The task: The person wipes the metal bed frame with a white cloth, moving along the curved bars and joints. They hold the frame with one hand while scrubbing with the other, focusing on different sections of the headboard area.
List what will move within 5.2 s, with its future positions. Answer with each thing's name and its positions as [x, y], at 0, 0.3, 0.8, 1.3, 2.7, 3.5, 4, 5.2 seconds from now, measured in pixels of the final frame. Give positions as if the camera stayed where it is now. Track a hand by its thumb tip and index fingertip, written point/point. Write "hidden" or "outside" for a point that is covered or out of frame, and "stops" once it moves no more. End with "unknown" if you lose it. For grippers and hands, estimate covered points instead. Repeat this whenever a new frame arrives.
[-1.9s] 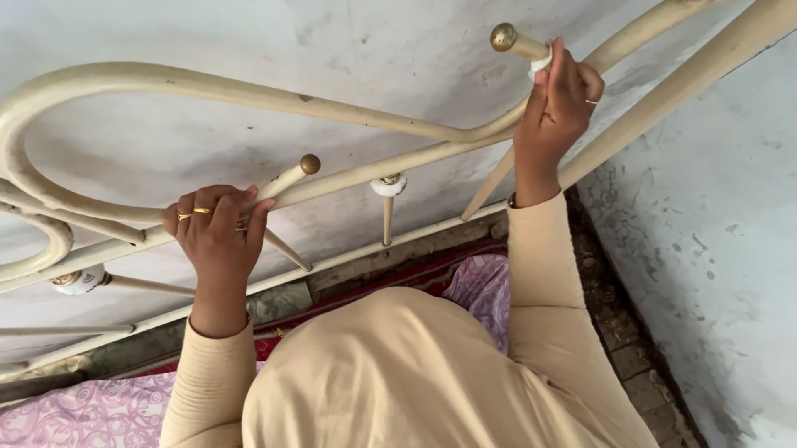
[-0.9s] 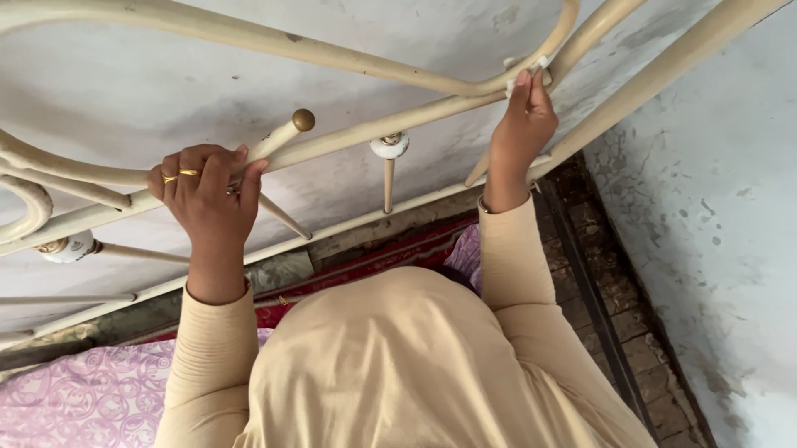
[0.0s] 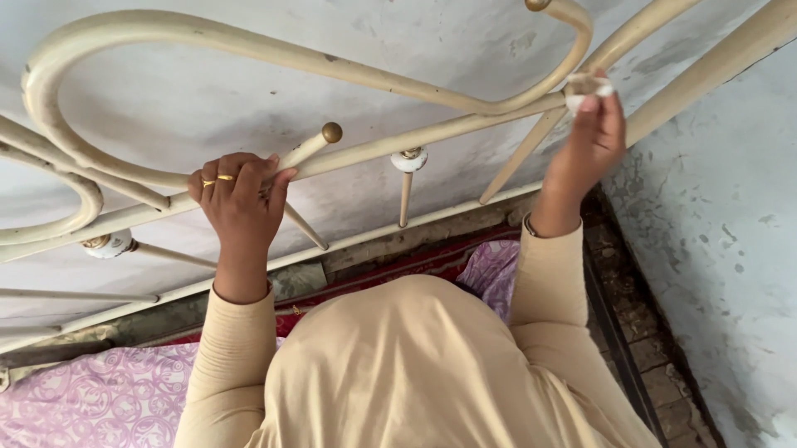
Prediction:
small white cloth: [585, 90] [543, 82] [490, 109] [429, 86] [503, 114] [469, 113] [569, 105] [542, 101]
right hand: [589, 101]/[594, 80] [551, 72]/[549, 62] [489, 118]/[496, 96] [430, 100]/[431, 72] [514, 112]/[504, 96] [475, 119]/[477, 95] [565, 110]/[578, 94] [529, 111]/[540, 91]

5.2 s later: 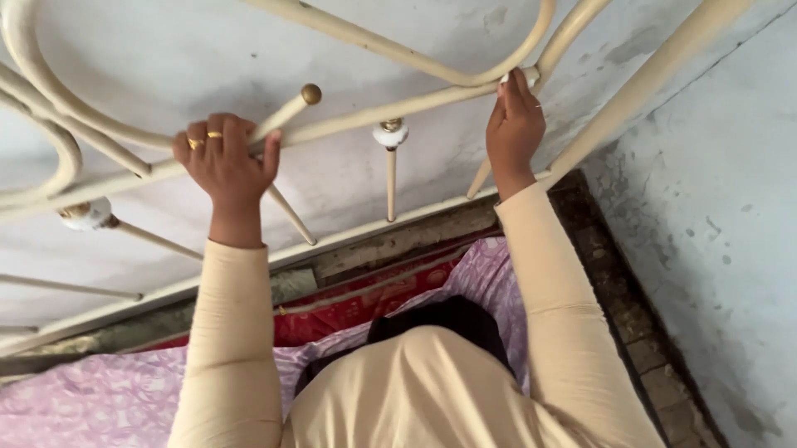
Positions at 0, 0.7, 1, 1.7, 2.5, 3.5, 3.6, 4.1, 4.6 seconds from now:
small white cloth: [513, 77] [499, 75] [517, 75] outside outside outside outside outside outside
left hand: [275, 136]/[246, 134] [276, 134]/[233, 119] [276, 134]/[233, 118] [280, 128]/[240, 113] [284, 130]/[245, 118] [281, 127]/[244, 124] stops
right hand: [501, 88]/[510, 68] [501, 87]/[502, 66] [528, 80]/[517, 64] [661, 22]/[636, 3] outside outside outside outside outside

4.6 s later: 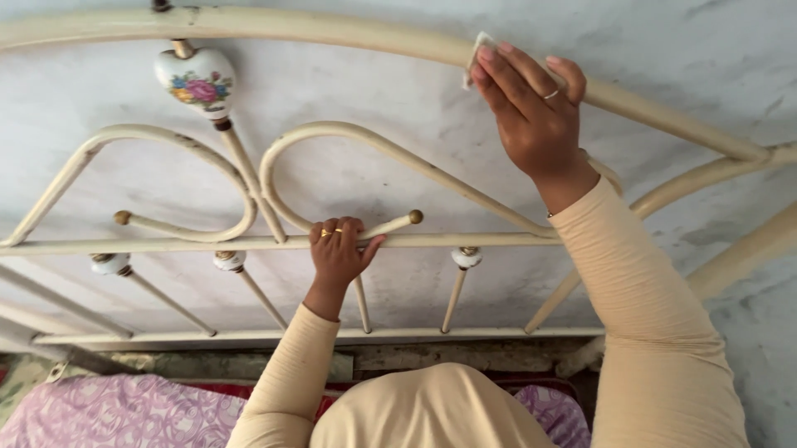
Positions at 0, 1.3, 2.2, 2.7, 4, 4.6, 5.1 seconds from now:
small white cloth: [478, 52] [681, 128] [748, 161] outside [762, 150] [724, 166] [681, 160]
left hand: [385, 238]/[359, 230] [382, 239]/[354, 229] [383, 238]/[356, 230] [380, 236]/[361, 231] [384, 256]/[363, 253] [387, 258]/[363, 253] [390, 259]/[365, 253]
right hand: [481, 68]/[471, 67] [694, 137]/[677, 135] [764, 164]/[761, 150] outside [788, 151]/[772, 153] [748, 132]/[716, 157] [696, 135]/[676, 152]

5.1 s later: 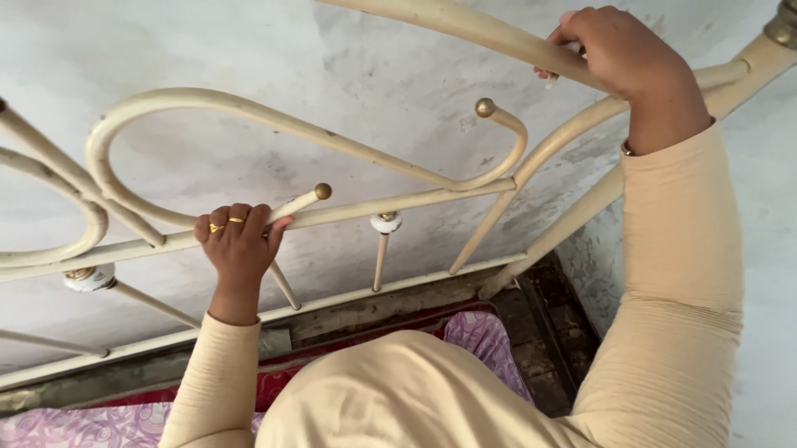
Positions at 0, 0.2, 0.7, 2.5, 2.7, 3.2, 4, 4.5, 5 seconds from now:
small white cloth: [549, 82] [534, 74] [480, 48] [442, 34] [467, 43] [526, 69] [608, 67] [670, 78] [614, 72]
right hand: [559, 56]/[545, 74] [541, 23]/[526, 77] [495, 17]/[509, 52] outside/[523, 20] outside/[484, 25] [529, 27]/[518, 73] [613, 70]/[612, 64] [693, 68]/[694, 88] [622, 80]/[608, 70]

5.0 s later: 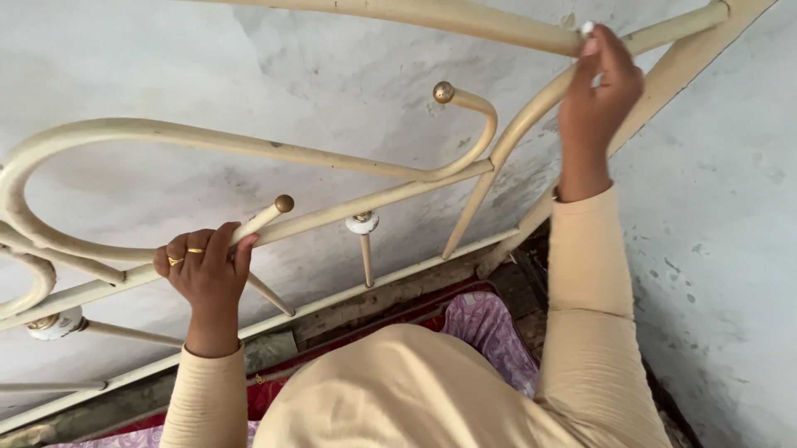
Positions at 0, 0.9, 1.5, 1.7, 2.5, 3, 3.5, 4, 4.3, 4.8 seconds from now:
small white cloth: [587, 29] hidden hidden [270, 23] [569, 34] [561, 64] [549, 49] [542, 40] [547, 39] [539, 59]
left hand: [255, 235]/[235, 229] [256, 242]/[232, 236] [256, 241]/[231, 235] [256, 242]/[232, 237] [253, 232]/[229, 228] [243, 221]/[221, 218] stops
right hand: [595, 37]/[580, 27] [383, 9]/[364, 11] [300, 26]/outside [318, 23]/[278, 1] [590, 53]/[579, 24] [576, 69]/[573, 51] [558, 61]/[557, 43] [564, 47]/[559, 59] [554, 55]/[554, 39] [552, 59]/[540, 55]

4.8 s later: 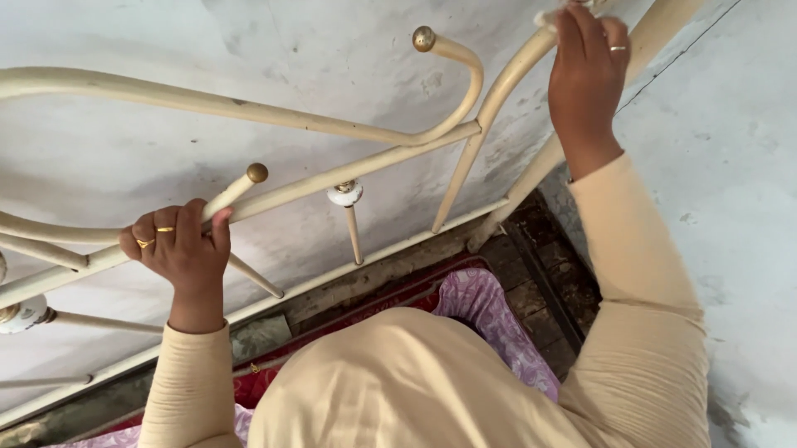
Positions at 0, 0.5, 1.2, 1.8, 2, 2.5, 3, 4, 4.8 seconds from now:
small white cloth: [545, 20] [555, 49] [566, 80] [553, 18] [531, 38] [508, 113] [510, 76] hidden [449, 46]
right hand: [560, 20]/[546, 16] [508, 73]/[494, 75] [587, 79]/[578, 70] [587, 34]/[570, 21] [554, 61]/[537, 48] [515, 124]/[522, 135] [508, 111]/[515, 89] unknown

